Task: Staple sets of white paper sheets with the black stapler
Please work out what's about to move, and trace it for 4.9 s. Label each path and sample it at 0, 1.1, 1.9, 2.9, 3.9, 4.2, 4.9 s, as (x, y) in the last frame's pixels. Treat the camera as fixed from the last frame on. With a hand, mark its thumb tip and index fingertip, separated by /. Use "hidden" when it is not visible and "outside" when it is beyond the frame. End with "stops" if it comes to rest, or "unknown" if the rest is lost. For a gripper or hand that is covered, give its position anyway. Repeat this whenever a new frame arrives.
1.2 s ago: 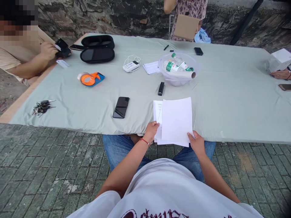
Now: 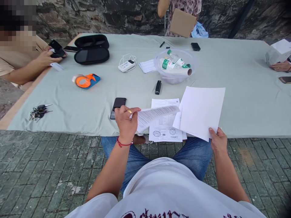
stack of white paper sheets: (201, 113) (213, 109) (174, 123) (170, 120) (168, 121) (169, 117) (173, 110)
right hand: (210, 129)/(211, 126) (217, 128)/(220, 125) (190, 134)/(188, 132) (185, 128)/(183, 127) (183, 135)/(181, 135) (181, 135)/(179, 132) (183, 113)/(180, 105)

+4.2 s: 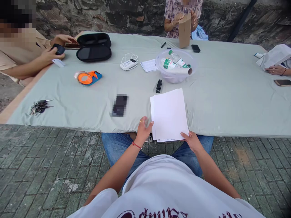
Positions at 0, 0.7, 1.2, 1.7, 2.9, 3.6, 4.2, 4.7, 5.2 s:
stack of white paper sheets: (169, 115) (173, 107) (172, 96) (168, 118) (173, 122) (173, 124) (173, 122) (171, 117) (173, 117)
left hand: (153, 122)/(148, 116) (163, 106)/(163, 100) (160, 103)/(160, 99) (156, 109)/(159, 110) (166, 109)/(168, 108) (166, 107)/(170, 109) (165, 107)/(168, 109) (158, 103)/(164, 104) (164, 111)/(166, 110)
right hand: (181, 132)/(179, 130) (183, 110)/(180, 103) (178, 104)/(178, 98) (177, 116)/(175, 117) (161, 100)/(164, 104) (156, 102)/(156, 105) (183, 90)/(182, 90) (180, 108)/(178, 109) (181, 97)/(181, 92)

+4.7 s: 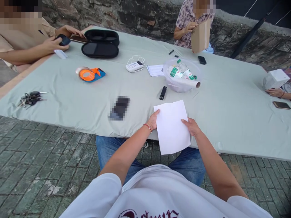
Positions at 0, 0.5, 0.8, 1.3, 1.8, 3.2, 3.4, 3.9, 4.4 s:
left hand: (160, 110)/(166, 112) (166, 120)/(167, 119) (166, 121)/(168, 119) (166, 122)/(168, 120) (165, 123)/(168, 120) (161, 115)/(166, 117) stops
right hand: (182, 119)/(180, 119) (185, 108)/(185, 102) (174, 103)/(170, 102) (162, 105)/(158, 105) (160, 106)/(160, 108) (182, 111)/(179, 112) (184, 105)/(186, 98) (181, 104)/(179, 106) (189, 104)/(184, 104)

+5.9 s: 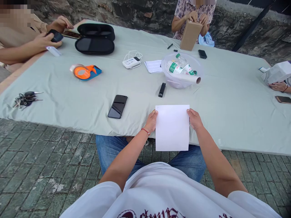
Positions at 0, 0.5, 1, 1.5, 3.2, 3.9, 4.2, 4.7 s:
left hand: (158, 111)/(159, 110) (157, 111)/(157, 110) (158, 109)/(158, 110) (158, 108)/(158, 110) (157, 106)/(157, 107) stops
right hand: (187, 109)/(183, 111) (188, 107)/(186, 111) (189, 108)/(187, 112) (188, 108)/(187, 113) (187, 107)/(185, 112) (185, 106)/(185, 110) (185, 106)/(184, 110) (183, 106)/(181, 104)

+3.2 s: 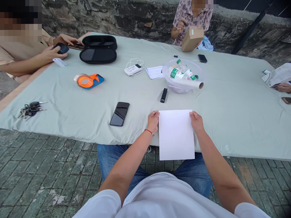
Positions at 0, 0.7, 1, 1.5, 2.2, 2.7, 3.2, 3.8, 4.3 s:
stack of white paper sheets: (176, 134) (176, 134) (177, 133) (176, 135) (173, 133) (169, 128) (171, 131) (166, 128) (164, 124)
left hand: (160, 112)/(160, 113) (156, 111)/(158, 114) (157, 111)/(158, 114) (158, 112)/(159, 115) (160, 109)/(158, 114) (162, 107)/(160, 109) (166, 108)/(166, 112) (160, 108)/(159, 111) (160, 105)/(159, 105)
right hand: (190, 112)/(189, 117) (189, 111)/(188, 115) (189, 111)/(188, 115) (187, 111)/(184, 109) (187, 111)/(185, 113) (185, 109)/(184, 111) (169, 104)/(167, 107) (166, 101)/(166, 104) (169, 96)/(167, 97)

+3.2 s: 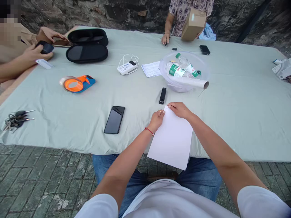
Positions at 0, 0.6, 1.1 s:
stack of white paper sheets: (172, 137) (166, 132) (164, 128)
left hand: (166, 111)/(165, 116) (159, 111)/(157, 114) (159, 107)/(158, 108)
right hand: (168, 106)/(167, 109) (165, 102)/(165, 106) (168, 96)/(166, 97)

